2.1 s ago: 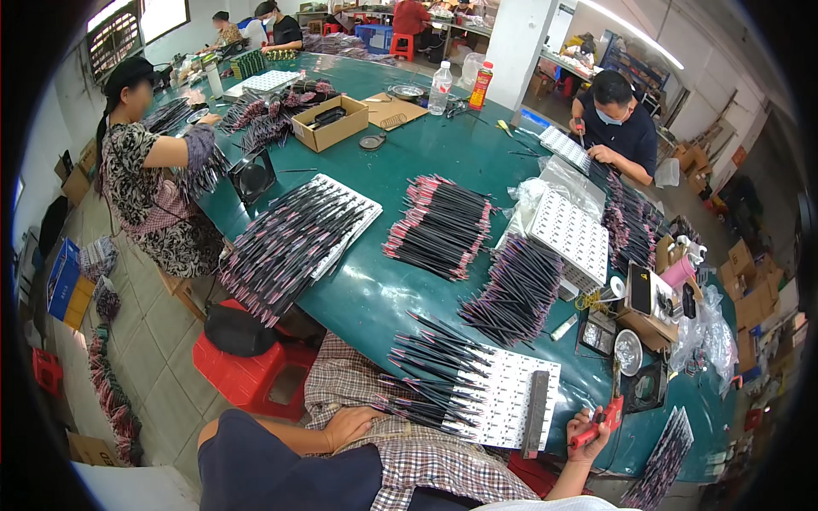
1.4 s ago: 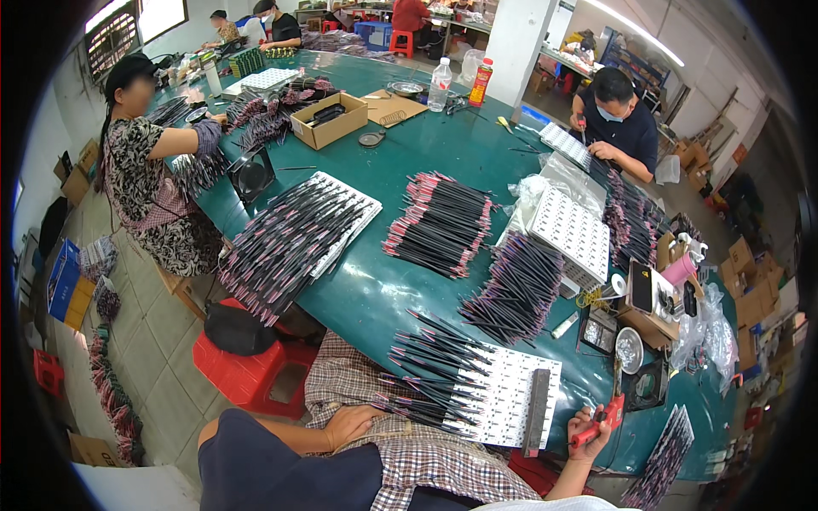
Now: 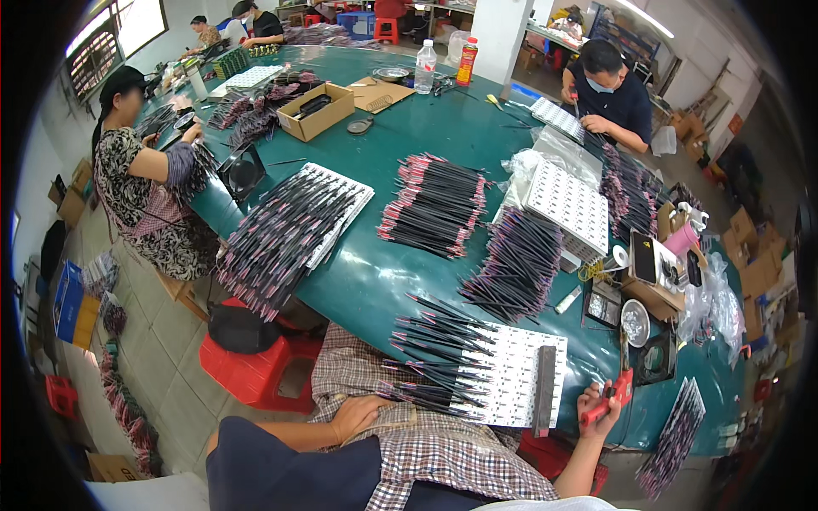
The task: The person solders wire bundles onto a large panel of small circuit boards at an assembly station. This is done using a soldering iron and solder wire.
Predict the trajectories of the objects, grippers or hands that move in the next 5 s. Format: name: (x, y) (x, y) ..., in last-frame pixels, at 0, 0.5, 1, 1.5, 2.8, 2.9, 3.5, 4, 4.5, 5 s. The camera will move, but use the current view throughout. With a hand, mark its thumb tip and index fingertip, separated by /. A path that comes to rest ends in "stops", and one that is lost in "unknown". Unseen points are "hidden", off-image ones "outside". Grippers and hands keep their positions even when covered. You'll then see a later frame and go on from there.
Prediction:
red soldering gun: (622, 387) (621, 387) (622, 387) (623, 389) (622, 394) (623, 395) (641, 393) (643, 400) (601, 387) (568, 398)
handful of black wires: hidden hidden hidden hidden (506, 290) (509, 287) (452, 248) (450, 254) (491, 278) (482, 322)
left hand: (378, 412)/(388, 403) (365, 411)/(374, 404) (405, 289)/(415, 280) (494, 306)/(504, 300) (498, 293)/(507, 291) (502, 281)/(507, 279) (462, 239)/(467, 236) (463, 243)/(465, 240) (500, 285)/(496, 278) (501, 327)/(495, 319)
right hand: (612, 400)/(611, 381) (612, 401)/(609, 380) (613, 401)/(608, 380) (611, 402)/(606, 383) (607, 408)/(605, 388) (607, 408)/(605, 388) (622, 412)/(618, 388) (614, 415)/(615, 385) (579, 408)/(576, 384) (537, 410)/(544, 399)

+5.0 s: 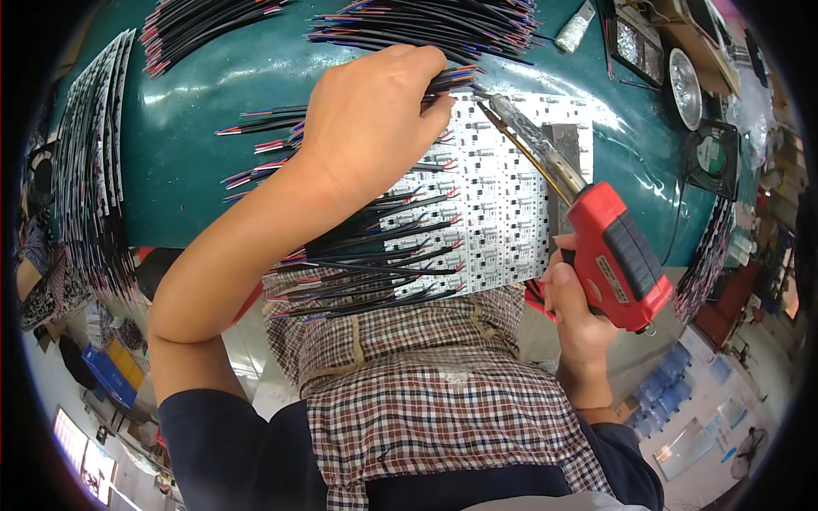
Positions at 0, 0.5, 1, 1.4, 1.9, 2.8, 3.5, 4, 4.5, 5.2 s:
red soldering gun: (608, 245) (600, 230) (602, 228) (606, 232) (605, 231) (608, 240) (619, 243) (641, 249) (634, 258) (596, 260)
handful of black wires: (399, 100) (401, 106) (411, 103) (414, 100) (415, 100) (412, 90) (417, 91) (156, 134) (292, 47) (397, 119)
left hand: (444, 98)/(427, 84) (440, 98)/(427, 80) (445, 101)/(433, 85) (442, 102)/(426, 96) (440, 106)/(424, 98) (445, 92)/(423, 85) (446, 95)/(432, 81) (128, 61)/(164, 58) (314, 66)/(309, 49) (447, 125)/(427, 100)
right hand: (554, 267)/(565, 237) (547, 250)/(556, 231) (546, 251)/(555, 226) (552, 250)/(564, 221) (551, 250)/(562, 219) (553, 257)/(559, 234) (563, 257)/(567, 237) (584, 259)/(586, 237) (578, 265)/(581, 243) (542, 274)/(550, 253)

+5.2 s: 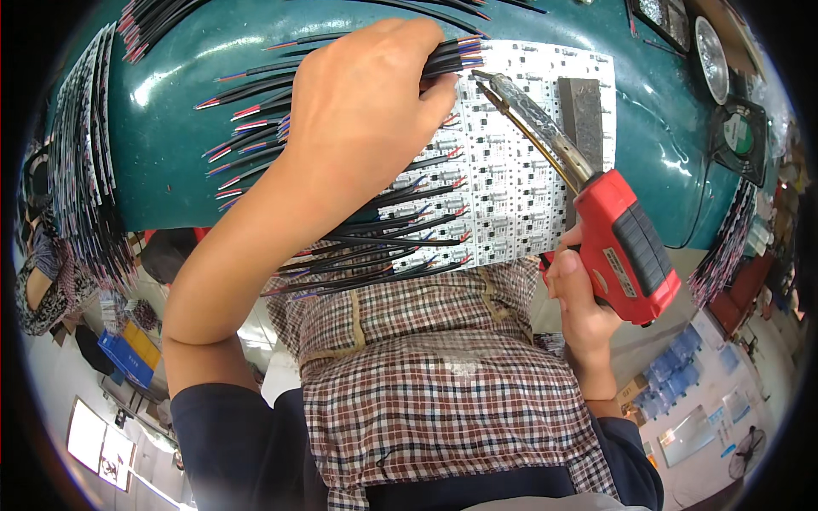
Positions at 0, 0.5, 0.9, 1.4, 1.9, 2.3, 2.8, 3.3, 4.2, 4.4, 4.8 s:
red soldering gun: (620, 238) (613, 230) (626, 236) (613, 237) (626, 246) (639, 250) (616, 259) (604, 251) (603, 252) (602, 255) (619, 261)
handful of black wires: (390, 74) (403, 79) (405, 74) (408, 73) (407, 74) (398, 41) (402, 103) (407, 106) (407, 98) stops
left hand: (449, 79)/(425, 52) (449, 79)/(432, 56) (443, 82)/(421, 68) (446, 84)/(421, 69) (448, 83)/(426, 67) (445, 35)/(428, 21) (451, 107)/(432, 81) (443, 107)/(426, 95) (454, 106)/(445, 82) (452, 106)/(450, 81) (442, 109)/(431, 87)
right hand: (559, 250)/(569, 226) (555, 246)/(564, 219) (563, 249)/(572, 222) (555, 251)/(561, 231) (568, 253)/(569, 233) (581, 255)/(584, 232) (555, 269)/(562, 249) (548, 262)/(551, 251) (548, 263)/(548, 264) (550, 264)/(549, 269) (561, 268)/(561, 262)

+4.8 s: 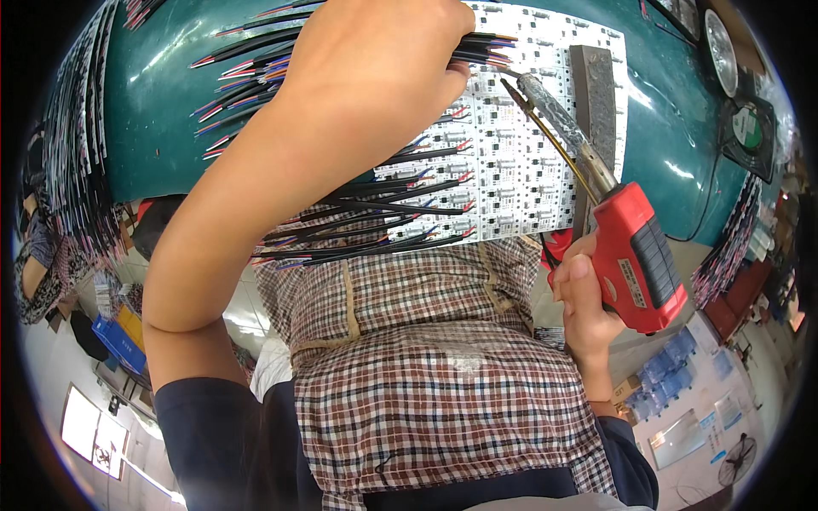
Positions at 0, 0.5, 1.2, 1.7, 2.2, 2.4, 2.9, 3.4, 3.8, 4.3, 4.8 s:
red soldering gun: (635, 249) (645, 264) (628, 261) (630, 262) (619, 258) (613, 255) (619, 253) (614, 255) (623, 266) (626, 261) (634, 266)
handful of black wires: (419, 57) (437, 10) (398, 88) (400, 95) (406, 102) (408, 104) (416, 101) (411, 96) (418, 101) (414, 86) (406, 89)
left hand: (455, 71)/(443, 49) (462, 23)/(443, 2) (456, 90)/(442, 68) (457, 94)/(449, 62) (456, 99)/(440, 75) (454, 98)/(440, 81) (460, 95)/(448, 71) (459, 94)/(451, 70) (459, 96)/(453, 74) (469, 86)/(452, 62) (463, 78)/(453, 52)
right hand: (574, 254)/(574, 248) (583, 264)/(584, 247) (564, 268)/(574, 243) (568, 270)/(576, 243) (559, 267)/(563, 254) (557, 264)/(557, 263) (559, 262)/(558, 258) (559, 264)/(558, 263) (561, 269)/(559, 275) (566, 269)/(573, 241) (574, 269)/(577, 247)

